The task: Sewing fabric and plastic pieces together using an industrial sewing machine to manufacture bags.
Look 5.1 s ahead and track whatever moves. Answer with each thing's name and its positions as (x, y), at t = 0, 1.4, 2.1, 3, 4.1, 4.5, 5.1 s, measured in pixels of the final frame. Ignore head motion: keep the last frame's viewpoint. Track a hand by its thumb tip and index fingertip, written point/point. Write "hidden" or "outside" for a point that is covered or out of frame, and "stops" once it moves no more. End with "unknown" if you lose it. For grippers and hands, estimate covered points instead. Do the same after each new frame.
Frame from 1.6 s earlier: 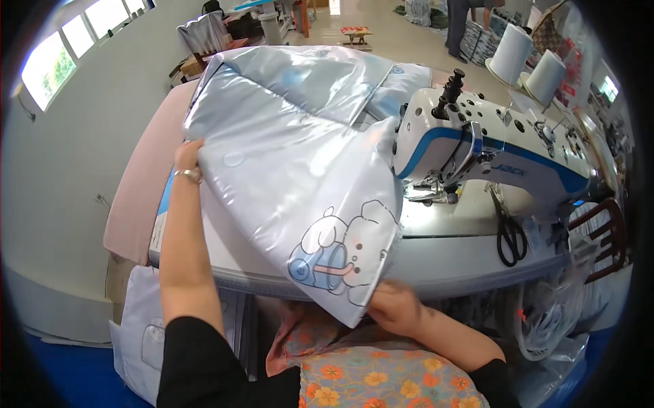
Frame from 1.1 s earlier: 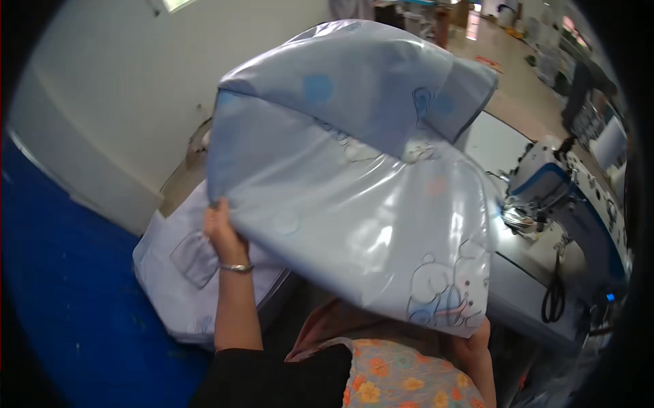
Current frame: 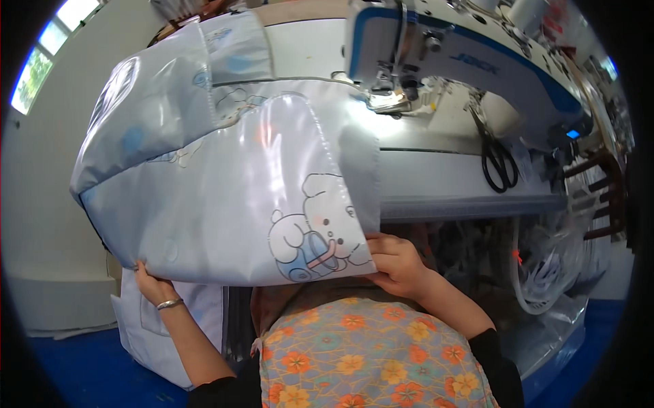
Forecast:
large glossy pale-blue printed bag body: (230, 168) (237, 151) (234, 165) (221, 79) stops
grey-trimmed printed lid panel: hidden hidden hidden (471, 281) (356, 147) (377, 148) (249, 231)
left hand: (138, 259)/(141, 253) (112, 216)/(110, 217) (237, 195)/(235, 195) (410, 254)/(414, 243) (227, 163)/(208, 149) (131, 130)/(141, 128) (341, 141)/(338, 111)
right hand: (364, 275)/(355, 262) (364, 274)/(364, 269) (433, 265)/(429, 262) (447, 300)/(445, 292) (421, 255)/(422, 245) (458, 259)/(470, 231) (368, 282)/(355, 264)

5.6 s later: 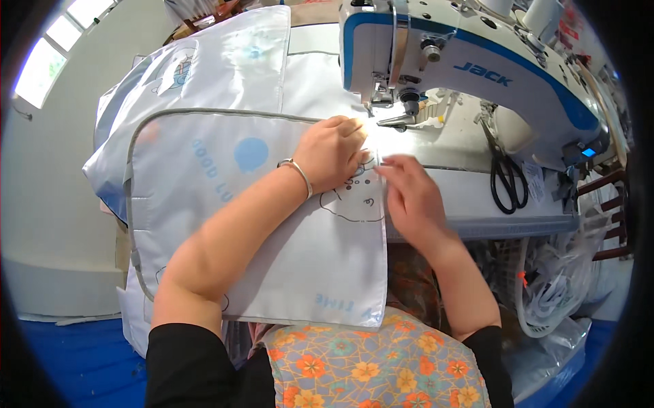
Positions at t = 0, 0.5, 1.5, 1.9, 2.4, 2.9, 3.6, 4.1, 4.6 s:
large glossy pale-blue printed bag body: (225, 82) (225, 82) (251, 83) (249, 79) (266, 67) (265, 65) (241, 54) stops
grey-trimmed printed lid panel: (255, 214) (249, 206) (256, 199) (257, 201) (263, 195) (271, 191) (259, 196) (264, 197) (252, 203)
grey webbing strap: hidden hidden hidden hidden hidden hidden (569, 253) (347, 192) (305, 116)
left hand: (361, 154)/(364, 135) (367, 163)/(371, 144) (360, 162)/(371, 136) (358, 159)/(370, 139) (347, 152)/(351, 146) (339, 138)/(359, 123) (346, 156)/(367, 145) (336, 192)/(335, 187) (364, 153)/(369, 141)
right hand: (395, 189)/(378, 173) (390, 164)/(380, 147) (390, 144)/(381, 134) (387, 147)/(378, 137) (455, 202)/(450, 191) (544, 277)/(545, 274) (557, 259)/(557, 249) (425, 214)/(413, 204) (374, 132)/(382, 143)

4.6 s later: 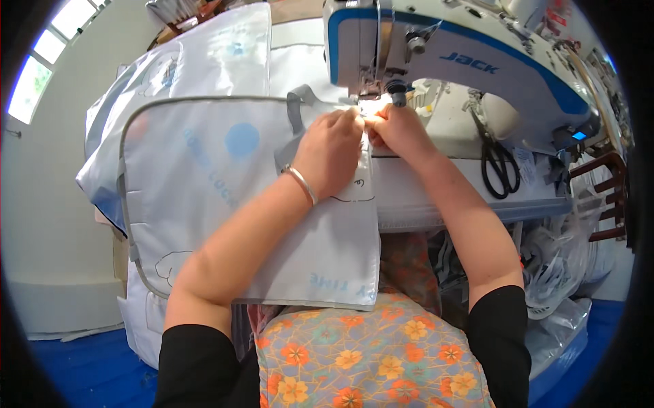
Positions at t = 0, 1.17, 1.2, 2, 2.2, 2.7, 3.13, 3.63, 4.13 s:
large glossy pale-blue printed bag body: (220, 69) (238, 68) (241, 69) (257, 63) (252, 57) (251, 43) (247, 49) (184, 254) (243, 243)
grey-trimmed printed lid panel: (247, 199) (255, 187) (257, 187) (263, 189) (261, 182) (261, 153) (253, 146) (250, 148) (260, 148)
grey webbing strap: (293, 110) (290, 107) (290, 108) (299, 116) (304, 110) (311, 97) (313, 93) (312, 113) (328, 105)
left hand: (354, 143)/(358, 130) (347, 129)/(349, 121) (346, 130)/(348, 122) (353, 139)/(356, 127) (354, 137)/(353, 130) (353, 142)/(352, 138) (343, 138)/(343, 135) (343, 148)/(349, 130) (367, 169)/(370, 144)
right hand: (362, 122)/(372, 132) (385, 211)/(379, 196) (381, 219)/(375, 203) (377, 235)/(366, 219) (375, 222)/(367, 206) (374, 194)/(368, 177) (383, 186)/(372, 183) (392, 253)/(378, 253) (379, 221)/(369, 214)

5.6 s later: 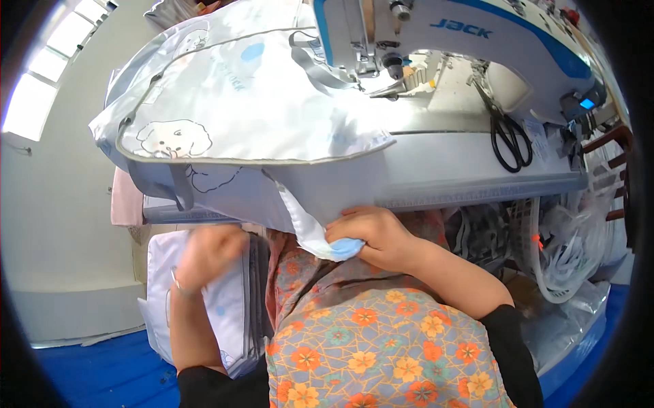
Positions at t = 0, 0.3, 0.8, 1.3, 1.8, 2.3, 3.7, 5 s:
large glossy pale-blue printed bag body: (230, 189) (199, 189) (222, 191) (224, 177) (218, 179) (222, 176) (222, 178) (243, 166)
grey-trimmed printed lid panel: (240, 102) (240, 102) (253, 109) (254, 96) (234, 86) (215, 100) (212, 102) (260, 82)
grey webbing strap: (315, 71) (298, 58) (334, 99) (331, 88) (339, 116) (312, 69) (322, 73) (336, 87)
left hand: (232, 233)/(235, 233) (343, 102)/(345, 93) (334, 153)/(362, 132) (333, 135)/(355, 121) (331, 132)/(333, 76) (347, 120)/(348, 112) (319, 82)/(320, 67) (358, 143)/(367, 124)
right hand: (346, 246)/(326, 241) (354, 248)/(335, 242) (348, 256)/(340, 245) (359, 231)/(356, 226) (378, 141)/(364, 125) (378, 113)/(374, 112) (369, 125)/(367, 124) (390, 129)/(375, 121)

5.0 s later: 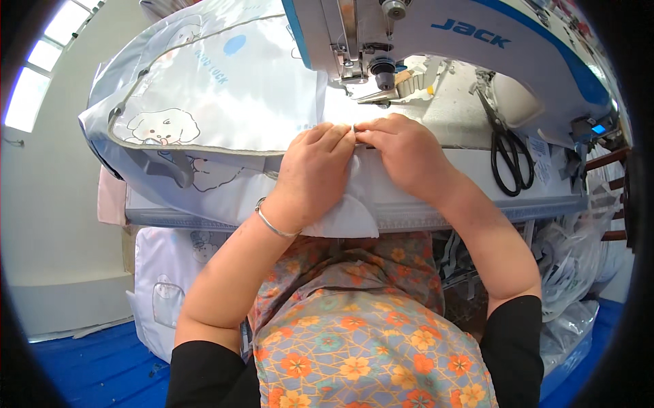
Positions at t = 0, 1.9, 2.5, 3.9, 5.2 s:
large glossy pale-blue printed bag body: (220, 178) (192, 145) (214, 139) (204, 121) (207, 158)
grey-trimmed printed lid panel: (230, 94) (214, 73) (219, 67) (219, 42) (202, 65)
grey webbing strap: (321, 94) (300, 85) hidden hidden hidden
left hand: (344, 155)/(354, 135) (278, 146)/(268, 135) (270, 222)/(287, 192) (349, 164)/(353, 155) (332, 148)/(346, 133)
right hand: (380, 142)/(363, 132) (372, 151)/(350, 131) (378, 153)/(358, 144) (364, 141)/(352, 128) (366, 177)/(360, 166)

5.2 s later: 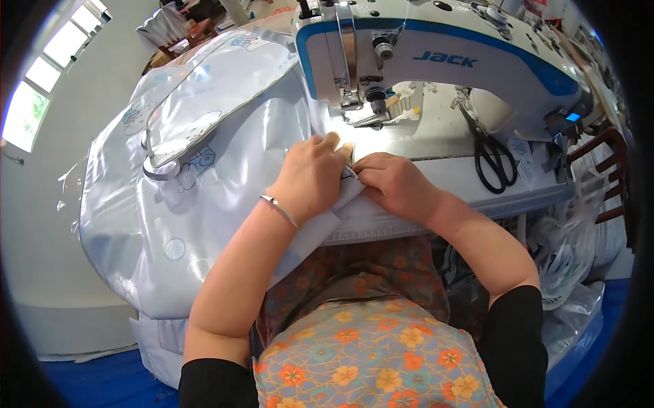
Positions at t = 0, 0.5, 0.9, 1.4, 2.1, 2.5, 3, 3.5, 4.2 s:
large glossy pale-blue printed bag body: (220, 178) (219, 164) (228, 163) (226, 166) (215, 165) (220, 158) (235, 160) (212, 134) (219, 124)
grey-trimmed printed lid panel: (215, 92) (214, 94) (213, 84) (212, 84) (208, 81) (210, 80) (218, 71) (214, 65) (223, 49)
left hand: (333, 166)/(344, 152) (336, 147)/(341, 144) (359, 209)/(365, 179) (289, 222)/(279, 202) (358, 187)/(330, 143) (371, 178)/(335, 154) (348, 233)/(350, 179) (244, 172)/(255, 140) (248, 178)/(256, 150)
right hand: (365, 190)/(359, 180) (372, 167)/(364, 157) (369, 153)/(358, 143) (368, 199)/(366, 189) (381, 178)/(383, 171) (391, 174)/(391, 168) (392, 164)/(388, 159) (356, 178)/(347, 171) (330, 148)/(339, 144)

